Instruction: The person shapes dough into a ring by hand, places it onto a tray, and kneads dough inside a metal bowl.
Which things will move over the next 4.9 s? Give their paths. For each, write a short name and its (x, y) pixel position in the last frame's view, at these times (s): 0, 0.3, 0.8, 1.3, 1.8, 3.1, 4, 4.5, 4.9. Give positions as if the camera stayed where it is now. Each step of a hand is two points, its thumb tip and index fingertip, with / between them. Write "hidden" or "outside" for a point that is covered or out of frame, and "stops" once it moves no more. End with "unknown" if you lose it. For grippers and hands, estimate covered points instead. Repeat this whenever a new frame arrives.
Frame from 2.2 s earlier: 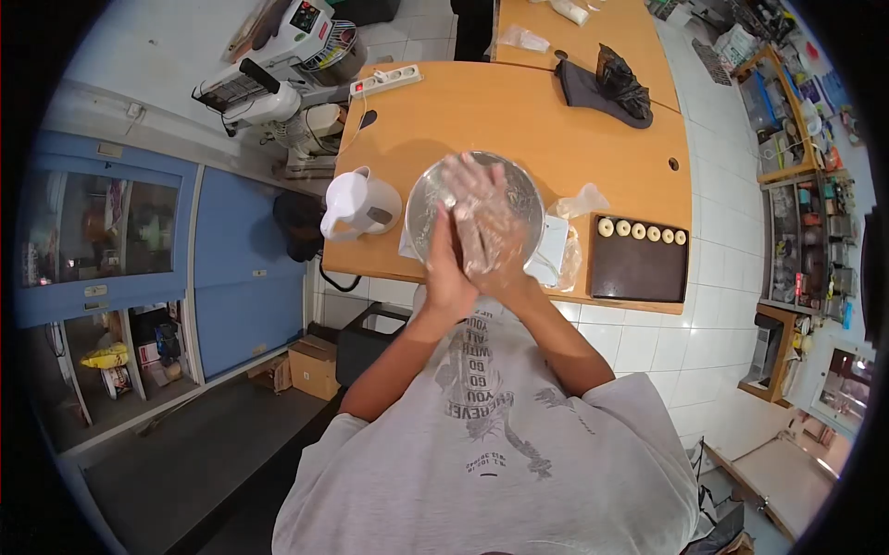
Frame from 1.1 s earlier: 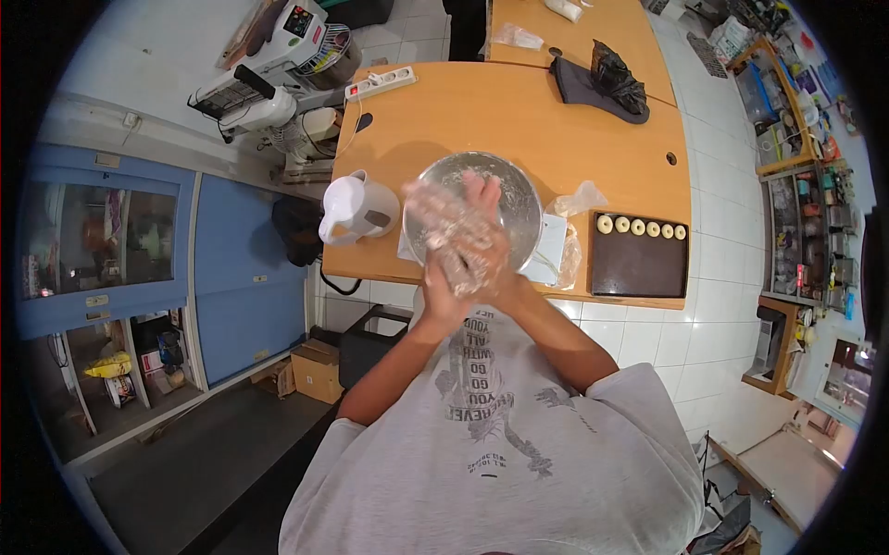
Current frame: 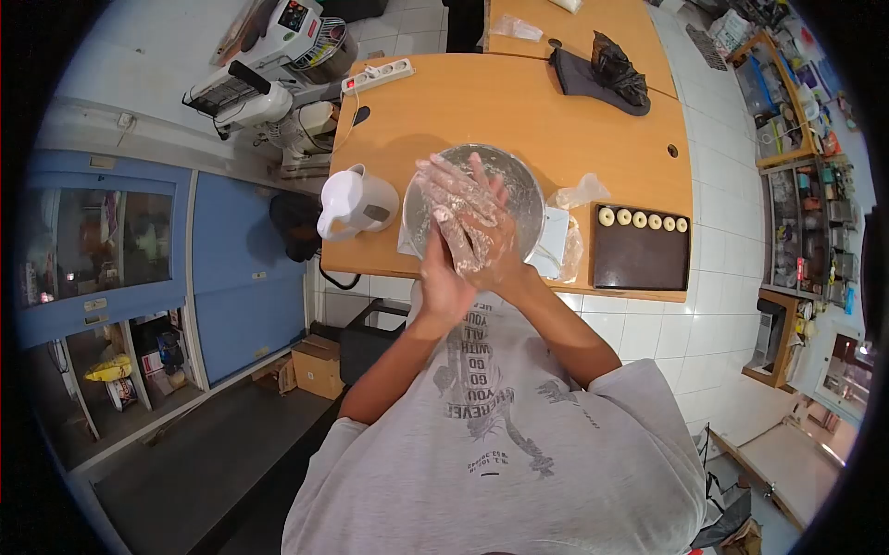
left hand: (432, 205)/(475, 173) (423, 208)/(470, 172) (418, 192)/(462, 162) (405, 183)/(447, 141) (447, 211)/(489, 175) (432, 186)/(465, 161) (415, 182)/(467, 147) (451, 210)/(496, 170) (440, 201)/(490, 165)
right hand: (438, 219)/(423, 178) (463, 186)/(483, 164) (439, 214)/(422, 185) (423, 250)/(404, 212) (455, 220)/(446, 182) (451, 201)/(434, 165) (441, 247)/(420, 211) (451, 231)/(437, 198) (456, 209)/(459, 178)

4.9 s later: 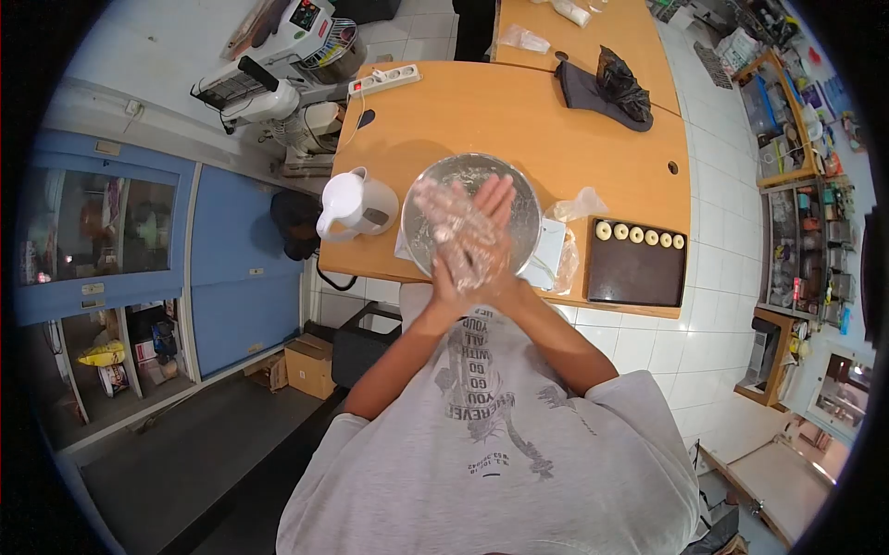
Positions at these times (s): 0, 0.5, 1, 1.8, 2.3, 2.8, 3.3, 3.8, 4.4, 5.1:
left hand: (437, 207)/(489, 174) (440, 207)/(479, 183) (416, 178)/(458, 144) (428, 196)/(474, 163) unknown
right hand: (453, 216)/(457, 186) (451, 215)/(439, 184) (437, 237)/(424, 202) (439, 252)/(426, 221) (464, 197)/(498, 164) (452, 215)/(444, 179) (439, 239)/(431, 201) (436, 246)/(425, 213) (451, 233)/(452, 202) (459, 211)/(485, 179)

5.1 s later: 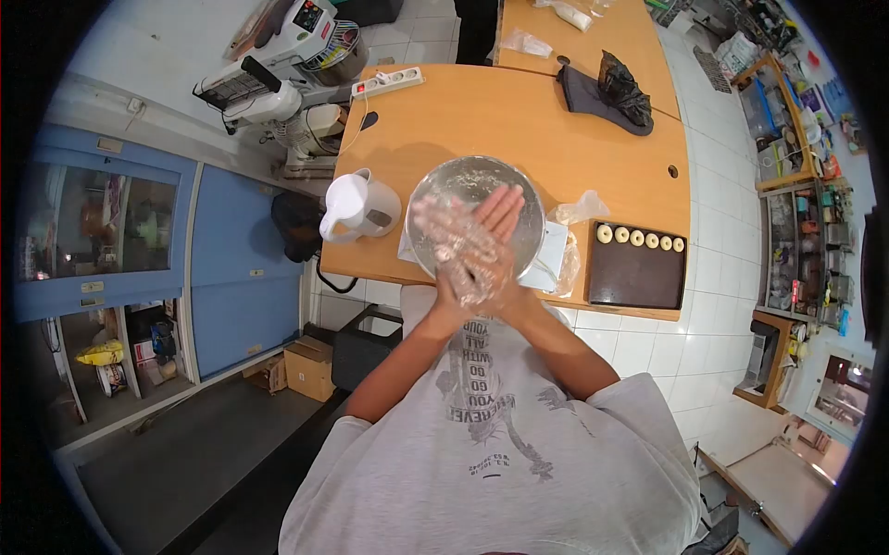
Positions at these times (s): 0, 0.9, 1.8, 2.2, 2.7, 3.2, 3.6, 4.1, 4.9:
left hand: (450, 213)/(498, 185) (450, 215)/(495, 184) (448, 219)/(477, 201) (441, 201)/(475, 171) (460, 221)/(496, 185) (431, 199)/(471, 175) (420, 196)/(465, 164) (442, 208)/(490, 184) (406, 197)/(465, 165)
right hand: (466, 212)/(493, 181) (455, 231)/(464, 200) (466, 223)/(456, 189) (463, 234)/(444, 199) (453, 247)/(440, 216) (457, 226)/(441, 191) (443, 255)/(428, 220) (460, 213)/(491, 189) (460, 273)/(468, 227)

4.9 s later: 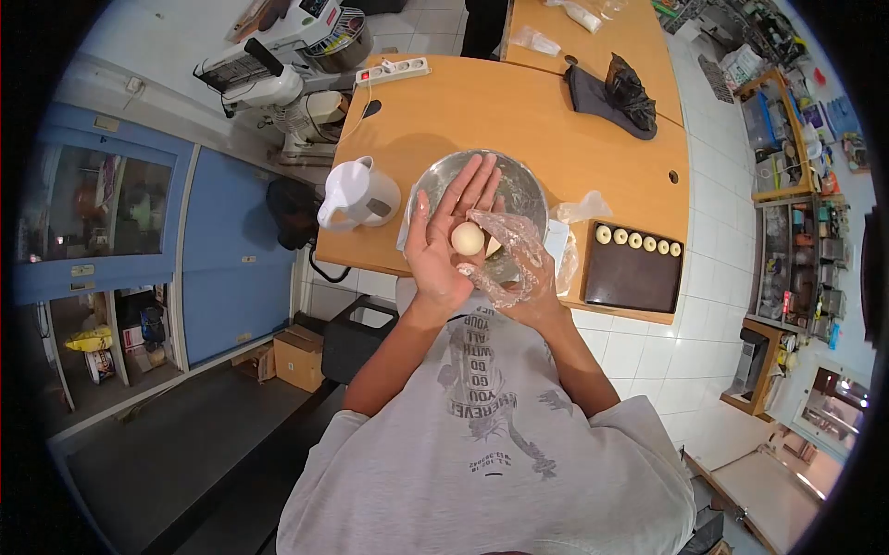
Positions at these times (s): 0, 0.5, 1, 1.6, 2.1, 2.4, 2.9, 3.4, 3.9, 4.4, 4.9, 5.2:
small round piece of pale dough: (468, 239) (495, 222) (472, 240) (469, 238) (467, 236) (474, 234) (468, 237) (465, 235) (463, 232) (460, 229) (472, 232) (486, 220)
left hand: (418, 186)/(479, 157) (398, 192)/(463, 156) (422, 182)/(487, 163) unknown
right hand: (468, 267)/(480, 220) (502, 230)/(489, 199) (481, 256)/(477, 218) (470, 260)/(471, 214) (477, 251)/(473, 217) (480, 256)/(480, 219) (497, 229)/(503, 169) (446, 208)/(477, 120) (424, 211)/(441, 141) (476, 240)/(472, 206) (472, 247)/(471, 209) (485, 224)/(488, 192)

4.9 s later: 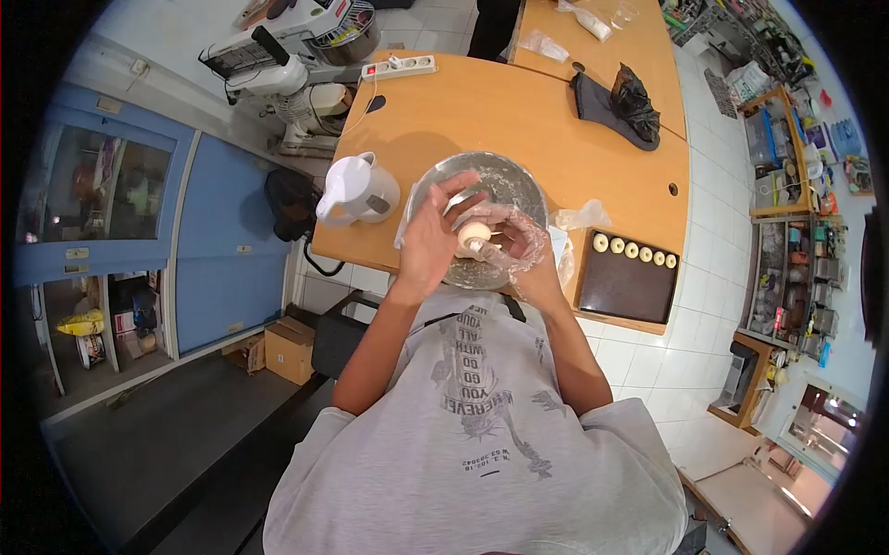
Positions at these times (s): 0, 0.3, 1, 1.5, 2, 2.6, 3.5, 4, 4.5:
small round piece of pale dough: (474, 236) (488, 225) (489, 231) (496, 231) (486, 223) (483, 221) (481, 233) stops
left hand: (427, 185)/(468, 170) (476, 240)/(471, 205) (477, 240)/(475, 213) (489, 241)/(490, 212) (481, 229)/(479, 201) (481, 228)/(485, 203) (476, 236)/(477, 207) (475, 241)/(474, 209) (477, 239)/(481, 209)
right hand: (473, 251)/(473, 213) (487, 229)/(492, 197) (490, 236)/(498, 200) (498, 236)/(507, 201) (490, 229)/(494, 200) stops

